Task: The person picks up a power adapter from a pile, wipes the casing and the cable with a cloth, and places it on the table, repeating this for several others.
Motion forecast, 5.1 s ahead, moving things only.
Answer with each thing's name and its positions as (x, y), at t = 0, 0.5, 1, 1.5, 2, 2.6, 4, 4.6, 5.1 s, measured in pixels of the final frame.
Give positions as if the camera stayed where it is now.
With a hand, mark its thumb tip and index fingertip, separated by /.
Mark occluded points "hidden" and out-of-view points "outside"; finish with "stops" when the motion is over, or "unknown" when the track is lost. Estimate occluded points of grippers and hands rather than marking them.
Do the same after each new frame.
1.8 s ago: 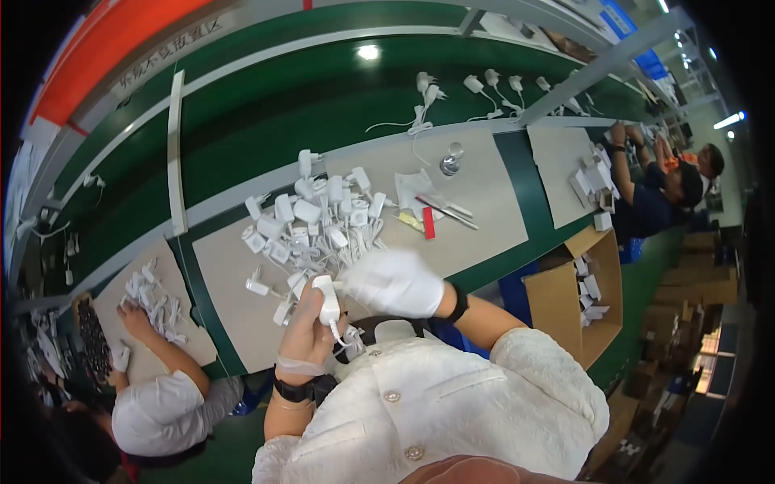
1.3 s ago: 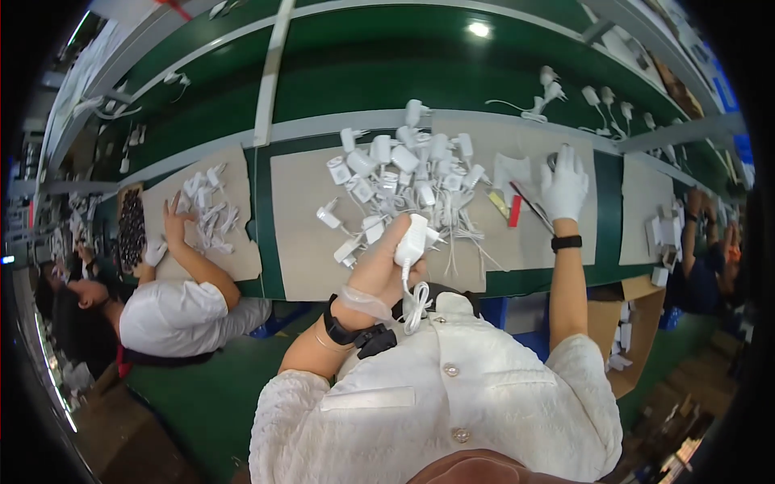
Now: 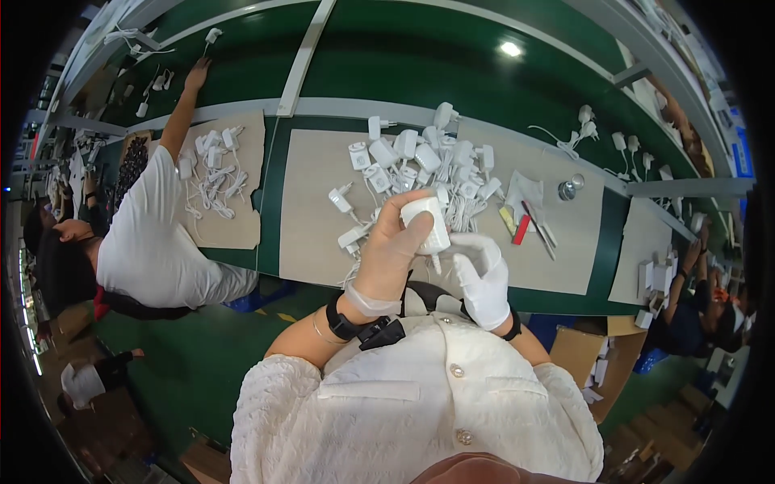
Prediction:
white power adapter with cable: (425, 225) (430, 236) (431, 234) (424, 228) (426, 219) (515, 93) (565, 99) stops
white power adapter with cable: (340, 200) (340, 200) (340, 200) (340, 200) (340, 200) (328, 194) (423, 179) (442, 250) (410, 192)
white power adapter with cable: (351, 236) (351, 236) (351, 236) (351, 236) (351, 236) (351, 236) hidden (365, 219) (357, 228)
left hand: (420, 211)/(427, 198) (419, 210)/(435, 210) (417, 207)/(434, 210) (409, 205)/(426, 210) (434, 236)/(419, 206) (335, 196)/(324, 190) (391, 222)/(384, 193) (376, 223)/(385, 200) (333, 230)/(362, 183)
right hand: (445, 264)/(451, 245) (445, 250)/(450, 236) (452, 243)/(451, 235) (445, 233)/(441, 222) (422, 243)/(424, 218) (525, 101)/(527, 100) (443, 211)/(433, 227) (449, 252)/(426, 247) (395, 242)/(401, 238)

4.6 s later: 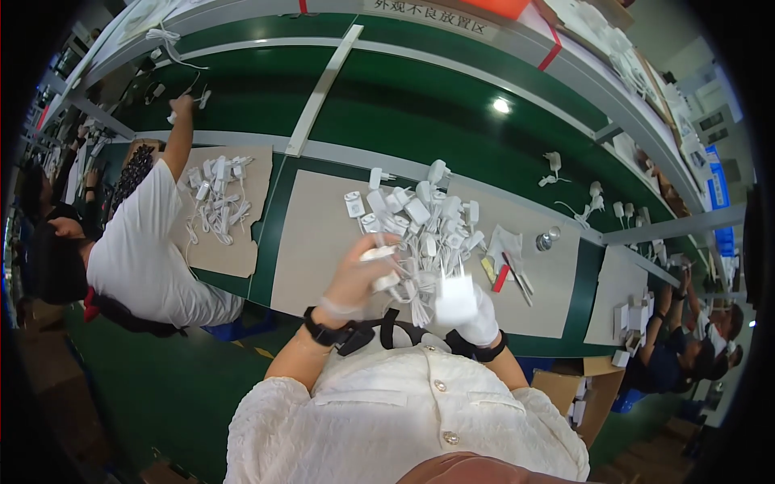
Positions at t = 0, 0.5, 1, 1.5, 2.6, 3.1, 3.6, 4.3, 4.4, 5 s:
white power adapter with cable: (454, 299) (429, 244) (443, 237) (450, 240) (506, 267) (558, 252) (534, 277) (515, 310) (521, 288) (502, 225)
white power adapter with cable: (383, 266) (384, 273) (412, 241) (418, 250) (412, 263) (461, 257) (447, 270) (439, 304) (435, 306) (433, 292)
left hand: (397, 270)/(404, 251) (365, 271)/(394, 231) (390, 240)/(409, 224) (404, 246)/(420, 227) (412, 237)/(426, 250) (461, 230)/(469, 246) (445, 237)/(460, 259) (417, 250)/(446, 278) (414, 252)/(445, 287) (424, 270)/(444, 257)
right hand: (465, 299)/(443, 295) (419, 289)/(422, 285) (443, 269)/(441, 270) (460, 270)/(453, 265) (457, 289)/(469, 260) (530, 252)/(547, 235) (485, 296)/(476, 280) (454, 301)/(443, 281) (462, 283)/(454, 262) (473, 244)/(463, 222)

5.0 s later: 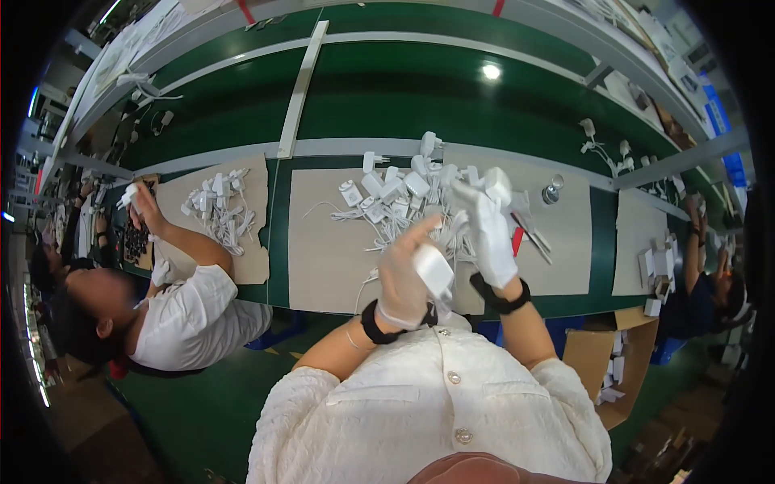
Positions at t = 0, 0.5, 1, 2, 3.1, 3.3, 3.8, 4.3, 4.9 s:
white power adapter with cable: (498, 188) (460, 248) hidden hidden (560, 143) stops
white power adapter with cable: (434, 270) (426, 269) (437, 228) (515, 110) (557, 119) stops
white power adapter with cable: (351, 194) (351, 194) (351, 194) (346, 191) (392, 240) (394, 244) (416, 224) (466, 262) (500, 113)
white power adapter with cable: hidden hidden hidden hidden (368, 185) (368, 185) (367, 181) (358, 200) (389, 238)
white power adapter with cable: (369, 161) (369, 161) (369, 161) (369, 161) (369, 161) (369, 161) (369, 161) (353, 184) (349, 263)
left hand: (419, 248)/(441, 231) (425, 225)/(444, 227) (431, 225)/(442, 203) (352, 192)/(339, 184) (371, 217)/(399, 212) (376, 221)/(408, 230) (370, 180)/(349, 182) (367, 207)/(362, 189) (359, 280)/(362, 255)
right hand: (471, 213)/(457, 191) (442, 267)/(436, 260) (456, 245)/(446, 260) (507, 116)/(514, 111) (433, 238)/(421, 270) (433, 238)/(418, 267) (446, 238)/(440, 252) (475, 270)/(453, 268) (506, 123)/(511, 129)

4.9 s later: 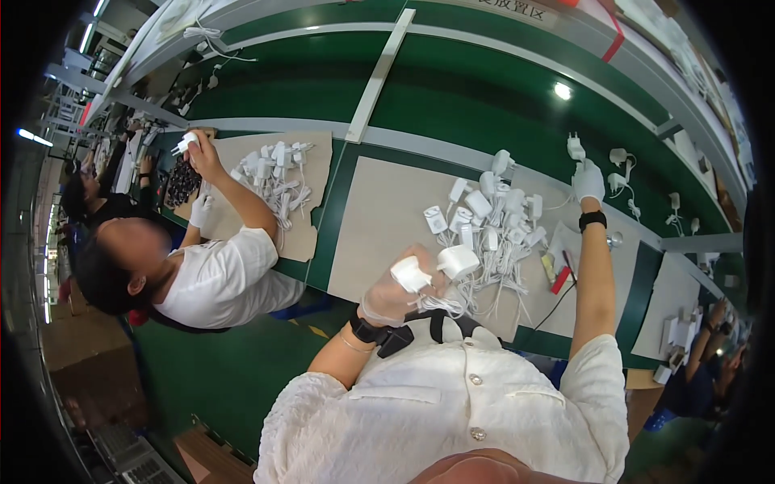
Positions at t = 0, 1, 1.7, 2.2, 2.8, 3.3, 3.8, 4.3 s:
white power adapter with cable: (575, 148) (627, 186) stops
white power adapter with cable: (458, 261) (477, 277) (486, 285) (495, 277) (504, 275) (539, 206) (586, 154) (586, 154)
white power adapter with cable: (411, 276) (431, 283) (436, 287) (448, 287) (441, 284) (431, 276) (423, 293) (446, 297)
left hand: (416, 295)/(424, 270) (445, 289)/(434, 253) (444, 272)/(454, 242) (451, 264)/(465, 246) (442, 248)/(464, 255) (406, 237)/(436, 249) (389, 241)/(434, 264) (408, 256)/(443, 268)
right hand: (580, 160)/(583, 166) (472, 297)/(483, 279) (500, 283)/(480, 286) (502, 274)/(489, 297) (506, 273)/(502, 288) (539, 215)/(544, 234) (558, 162)/(559, 158) (441, 298)/(448, 288)

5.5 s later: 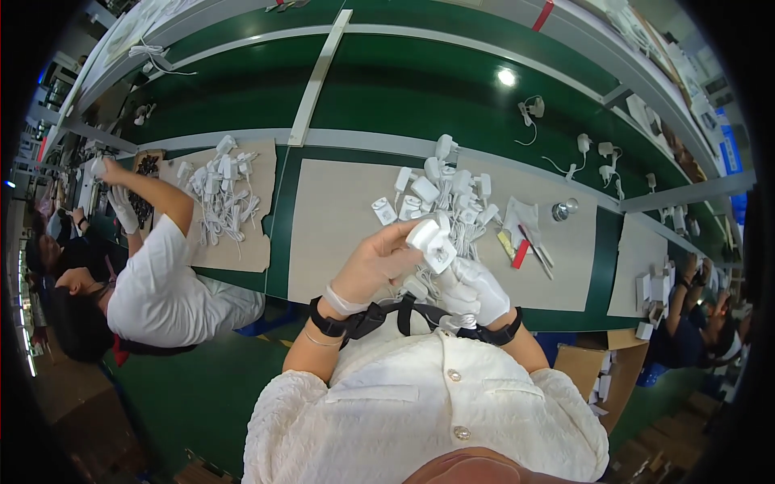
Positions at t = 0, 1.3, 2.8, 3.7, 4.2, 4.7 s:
white power adapter with cable: (431, 244) (426, 244) (555, 117) (564, 123) stops
white power adapter with cable: (444, 146) (444, 146) (450, 146) (373, 230) (393, 258) (401, 256)
white power adapter with cable: (484, 185) (484, 185) (484, 185) (477, 189) (446, 250) (438, 237)
left hand: (419, 251)/(427, 226) (391, 240)/(432, 274) (445, 152)/(437, 135) (362, 238)/(383, 210) (412, 276)/(405, 217) (414, 243)/(425, 212)
right hand: (459, 258)/(449, 278) (419, 301)/(415, 279) (544, 126)/(547, 125) (473, 198)/(478, 192) (436, 268)/(455, 239) (456, 245)/(434, 258)

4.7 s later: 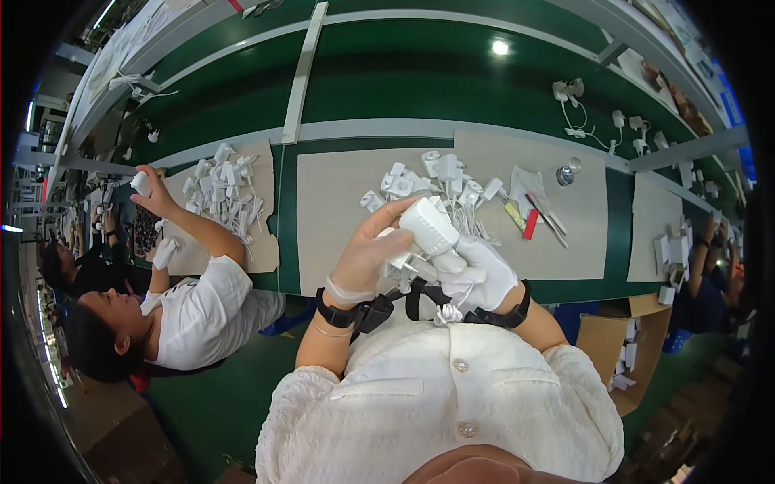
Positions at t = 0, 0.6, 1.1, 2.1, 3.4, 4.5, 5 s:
white power adapter with cable: (395, 248) (395, 244) (394, 260) (355, 244) (397, 207) (362, 230) (377, 228)
white power adapter with cable: (429, 226) (431, 214) (444, 246) (477, 82) stops
left hand: (407, 233)/(417, 199) (401, 222)/(406, 201) (431, 266)/(427, 215) (346, 198)/(367, 224) (403, 225)/(394, 190) (357, 201)/(367, 217) (369, 199)/(382, 212)
right hand: (454, 230)/(432, 245) (461, 238)/(440, 252) (453, 258)/(440, 243) (482, 102)/(487, 99) (415, 235)/(404, 248) (506, 174)/(518, 162) (494, 183)/(500, 166)

